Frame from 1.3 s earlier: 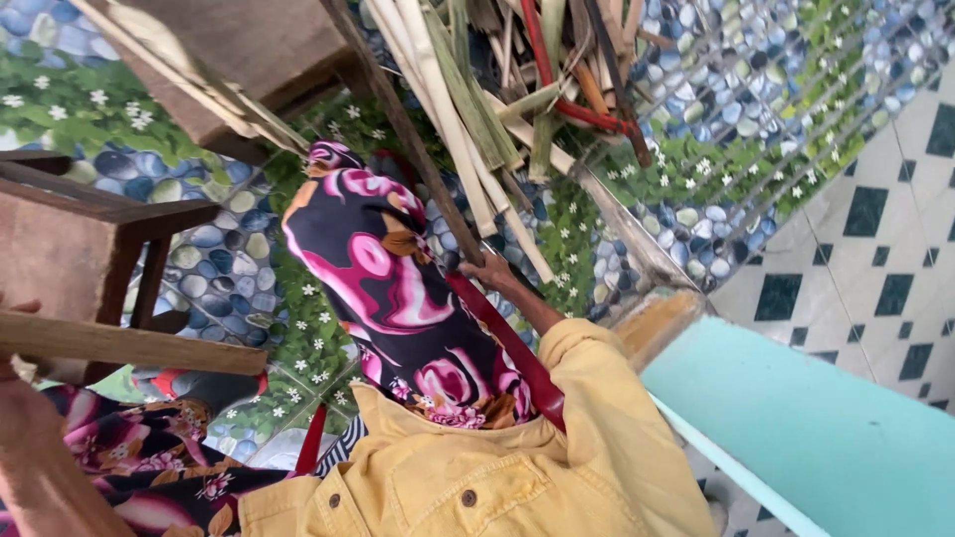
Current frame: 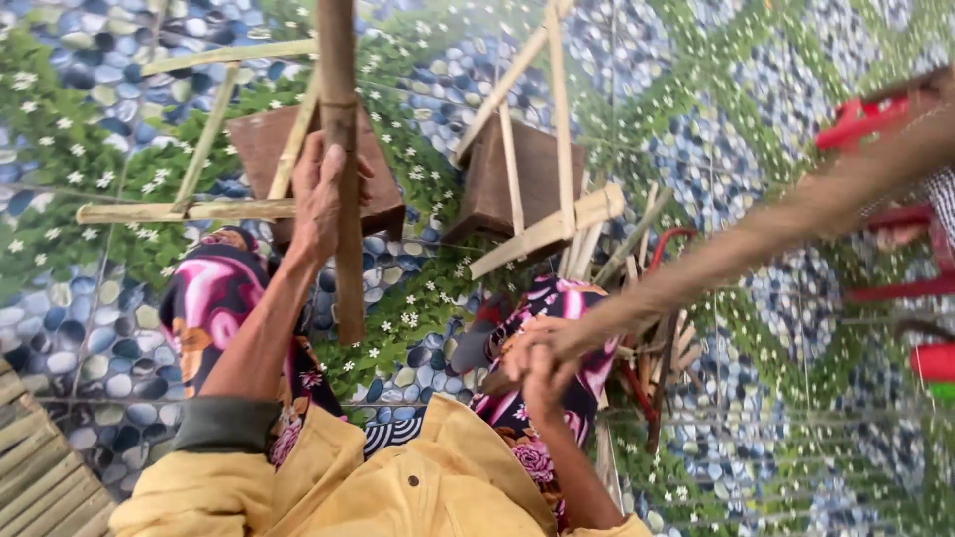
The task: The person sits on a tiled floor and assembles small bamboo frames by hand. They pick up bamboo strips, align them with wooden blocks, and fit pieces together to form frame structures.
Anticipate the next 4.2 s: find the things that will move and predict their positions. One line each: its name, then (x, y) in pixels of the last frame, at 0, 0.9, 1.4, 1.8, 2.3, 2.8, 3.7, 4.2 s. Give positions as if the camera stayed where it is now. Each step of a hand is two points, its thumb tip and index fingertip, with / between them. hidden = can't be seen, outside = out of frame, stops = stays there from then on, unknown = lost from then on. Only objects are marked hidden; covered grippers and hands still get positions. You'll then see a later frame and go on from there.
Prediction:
brown bamboo pole: (340, 149) (226, 150) (224, 132) (212, 126) (227, 139) (215, 133) (245, 140) (263, 161)
dark wooden stick: (746, 246) (324, 165) (307, 145) (296, 143) (295, 156) (296, 150) (325, 152) (332, 171)
left hand: (333, 148)/(345, 139) (219, 111)/(232, 90) (235, 114)/(229, 99) (219, 116)/(223, 102) (193, 125)/(249, 140) (196, 129)/(248, 131) (220, 119)/(222, 88) (248, 139)/(243, 100)
right hand: (536, 342)/(523, 349) (417, 318)/(417, 328) (411, 327)/(416, 333) (413, 323)/(414, 323) (413, 323)/(412, 326) (412, 327)/(418, 328) (421, 315)/(440, 293) (417, 314)/(428, 315)

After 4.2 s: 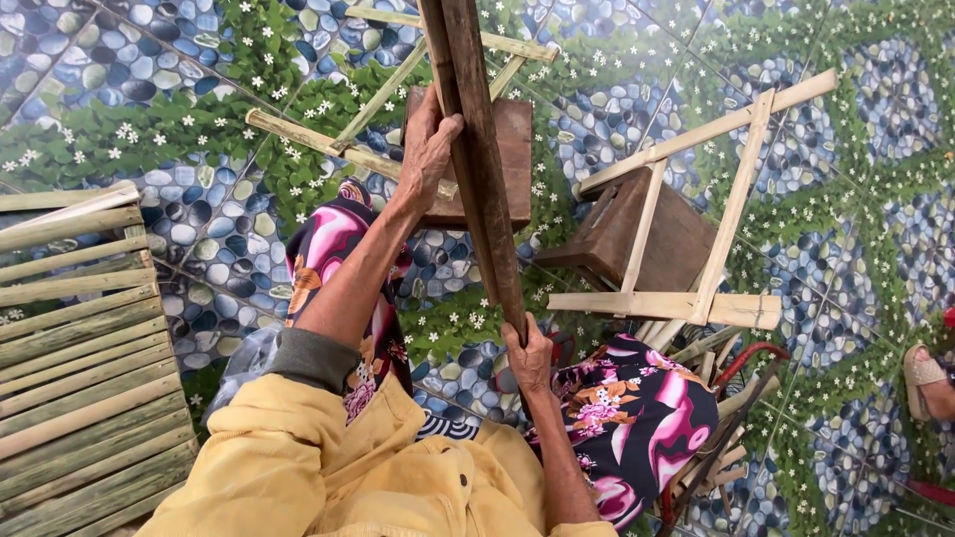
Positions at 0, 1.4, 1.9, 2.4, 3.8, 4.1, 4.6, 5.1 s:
brown bamboo pole: (455, 142) (460, 143) (505, 182) (457, 109) (428, 118) (428, 123) (439, 118) (474, 166)
dark wooden stick: (486, 164) (495, 176) (524, 189) (496, 177) (469, 178) (469, 178) (477, 178) (531, 193)
left hand: (455, 118)/(464, 82) (455, 129)/(473, 100) (506, 188)/(523, 167) (457, 93)/(470, 50) (419, 40)/(423, 32) (417, 44)/(432, 12) (427, 70)/(438, 14) (477, 152)/(496, 127)
right hand: (507, 327)/(513, 331) (488, 325)/(494, 316) (496, 284)/(512, 259) (488, 299)/(500, 276) (480, 303)/(489, 282) (480, 303)/(488, 281) (485, 302)/(492, 280) (508, 289)/(520, 269)

